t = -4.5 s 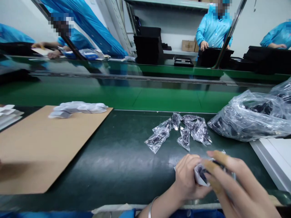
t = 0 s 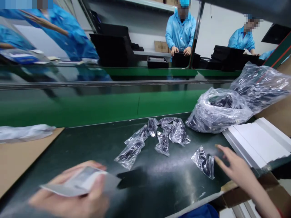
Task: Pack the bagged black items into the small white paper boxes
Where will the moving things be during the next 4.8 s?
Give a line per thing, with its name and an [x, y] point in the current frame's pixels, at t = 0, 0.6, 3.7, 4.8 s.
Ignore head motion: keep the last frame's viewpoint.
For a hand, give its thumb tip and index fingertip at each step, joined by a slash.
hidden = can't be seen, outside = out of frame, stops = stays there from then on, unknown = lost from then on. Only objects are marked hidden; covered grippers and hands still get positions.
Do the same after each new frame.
small white paper box: [82, 183] [153, 174] [167, 168] [167, 171]
black item in clear bag: [204, 162] [200, 161] [161, 176] hidden
left hand: [109, 171]/[82, 178] [154, 163]/[163, 166] [181, 177]/[160, 164] [176, 177]/[158, 170]
right hand: [220, 157]/[220, 147] [198, 156]/[195, 146] [171, 176]/[156, 170] [181, 170]/[173, 164]

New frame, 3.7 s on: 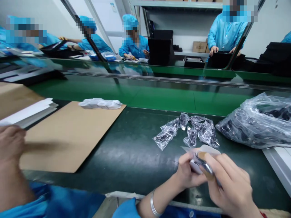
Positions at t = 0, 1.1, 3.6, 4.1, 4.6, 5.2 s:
small white paper box: [199, 161] [201, 163] [268, 174] outside hidden hidden
small white paper box: hidden [114, 147] [114, 147] [127, 147] [139, 147] [193, 157]
left hand: [211, 175]/[194, 155] [208, 172]/[195, 158] [189, 165]/[198, 167] unknown
right hand: [210, 167]/[200, 156] [220, 166]/[216, 157] [267, 177]/[266, 162] outside [266, 156]/[263, 151] [191, 145]/[195, 137]

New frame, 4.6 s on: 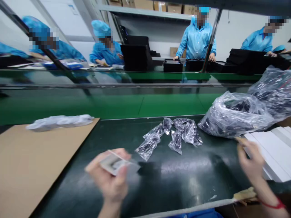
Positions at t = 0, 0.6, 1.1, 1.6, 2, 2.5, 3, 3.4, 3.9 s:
small white paper box: [116, 165] [174, 161] [184, 167] [183, 166] [182, 160] [181, 159] [180, 161] [181, 160] [183, 167]
black item in clear bag: [176, 142] [175, 142] [211, 166] [207, 162] [191, 180] [183, 162] [181, 161] [181, 161] hidden
left hand: [128, 163]/[109, 158] [172, 163]/[171, 158] [194, 167]/[188, 160] [191, 164]/[185, 158] [189, 165]/[184, 155] [189, 163]/[178, 153] [187, 165]/[176, 154] [190, 163]/[169, 151] [189, 168]/[177, 156]
right hand: [239, 144]/[237, 140] [176, 148]/[180, 140] [205, 169]/[208, 156] [204, 169]/[211, 153] [197, 178]/[189, 173] [187, 163]/[185, 158] [185, 165]/[180, 157] [189, 164]/[190, 167] [189, 173]/[181, 169]

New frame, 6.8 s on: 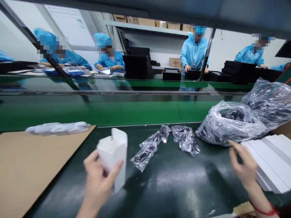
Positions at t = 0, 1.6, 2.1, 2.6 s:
small white paper box: [114, 160] [175, 187] [177, 184] [179, 177]
left hand: [122, 159]/[108, 154] [198, 193]/[188, 173] [197, 189]/[190, 171] [201, 182]/[184, 164]

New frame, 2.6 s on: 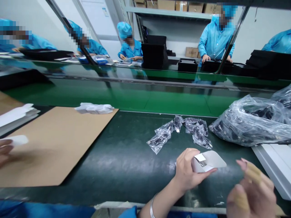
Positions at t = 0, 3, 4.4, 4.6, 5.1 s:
small white paper box: hidden [186, 151] [196, 167] [192, 164] [199, 168]
black item in clear bag: [202, 140] [199, 135] [228, 168] [210, 166] [206, 170]
left hand: [217, 173]/[201, 153] [189, 152]/[185, 145] [202, 170]/[198, 160] [199, 172]/[195, 156] [209, 176]/[203, 155]

